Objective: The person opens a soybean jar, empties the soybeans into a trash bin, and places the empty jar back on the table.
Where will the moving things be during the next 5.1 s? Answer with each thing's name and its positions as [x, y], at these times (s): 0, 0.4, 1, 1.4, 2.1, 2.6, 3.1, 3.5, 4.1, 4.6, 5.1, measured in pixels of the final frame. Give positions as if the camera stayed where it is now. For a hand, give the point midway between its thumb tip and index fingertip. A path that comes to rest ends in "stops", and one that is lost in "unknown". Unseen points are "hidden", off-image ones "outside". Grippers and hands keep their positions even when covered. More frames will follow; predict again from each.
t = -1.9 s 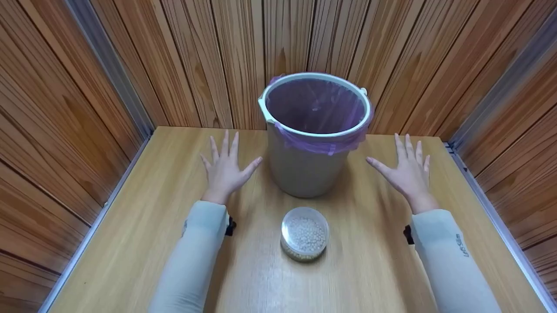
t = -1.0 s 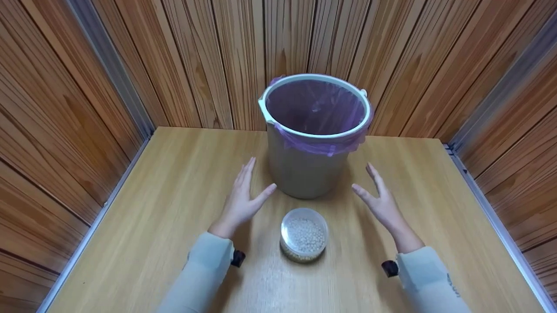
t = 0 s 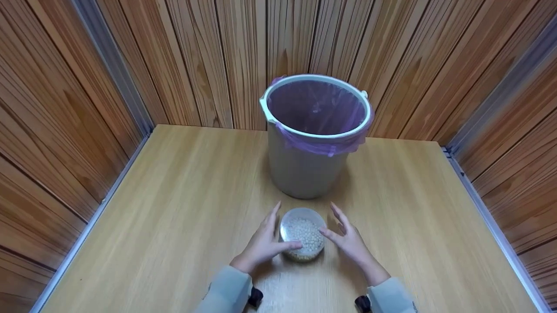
clear plastic jar: [302, 239] [303, 238] [302, 237] [302, 237] [300, 237] [302, 233] [303, 226] [305, 223] [311, 224] [312, 223] [313, 229]
round translucent plastic lid: [303, 230] [303, 230] [303, 230] [303, 230] [302, 230] [304, 227] [305, 218] [308, 216] [313, 217] stops
left hand: [294, 222] [297, 234] [298, 235] [298, 234] [297, 235] [298, 230] [300, 223] [305, 220] [310, 220] stops
right hand: [332, 216] [322, 225] [313, 234] [310, 233] [306, 238] [310, 232] [317, 219] [316, 218] [318, 219] [320, 218] [331, 213]

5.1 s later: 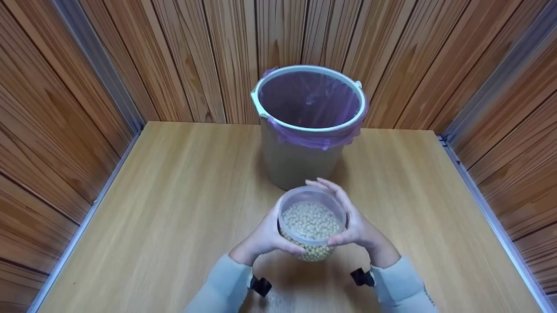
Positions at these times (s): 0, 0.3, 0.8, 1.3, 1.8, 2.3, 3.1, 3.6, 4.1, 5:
clear plastic jar: [309, 225] [303, 206] [305, 209] [309, 224] [300, 202] [305, 208] [297, 202] [285, 194] [278, 179] [264, 154]
round translucent plastic lid: [312, 215] [305, 197] [308, 202] [312, 215] [302, 195] [309, 201] [340, 186] [348, 194] [337, 217] [333, 233]
left hand: [308, 216] [303, 203] [305, 205] [306, 216] [302, 201] [304, 206] [296, 200] [283, 193] [276, 179] [262, 153]
right hand: [327, 209] [323, 205] [316, 206] [326, 211] [328, 201] [319, 202] [349, 190] [354, 198] [343, 215] [337, 236]

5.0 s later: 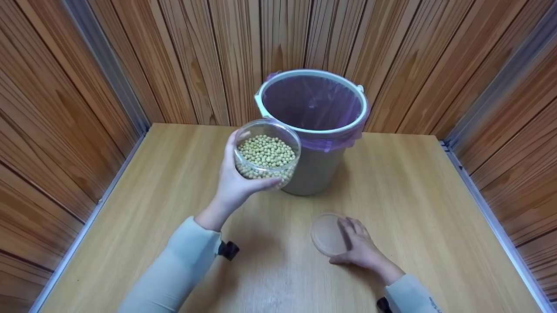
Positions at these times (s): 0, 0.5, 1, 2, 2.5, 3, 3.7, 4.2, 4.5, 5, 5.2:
clear plastic jar: [266, 155] [258, 142] [249, 118] [247, 94] [252, 91] [255, 89] [260, 89] [262, 88] [264, 88] stops
left hand: [265, 153] [257, 140] [249, 114] [250, 91] [259, 90] [266, 88] [274, 90] [277, 91] [278, 91] stops
right hand: [338, 238] [340, 239] [340, 239] [339, 234] [370, 135] [360, 108] [360, 111] unknown

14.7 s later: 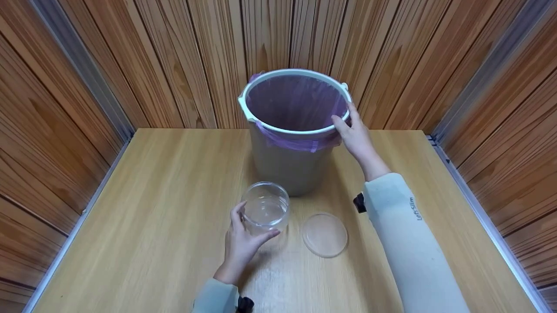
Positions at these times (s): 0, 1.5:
clear plastic jar: [265, 209] [267, 220]
left hand: [266, 217] [266, 230]

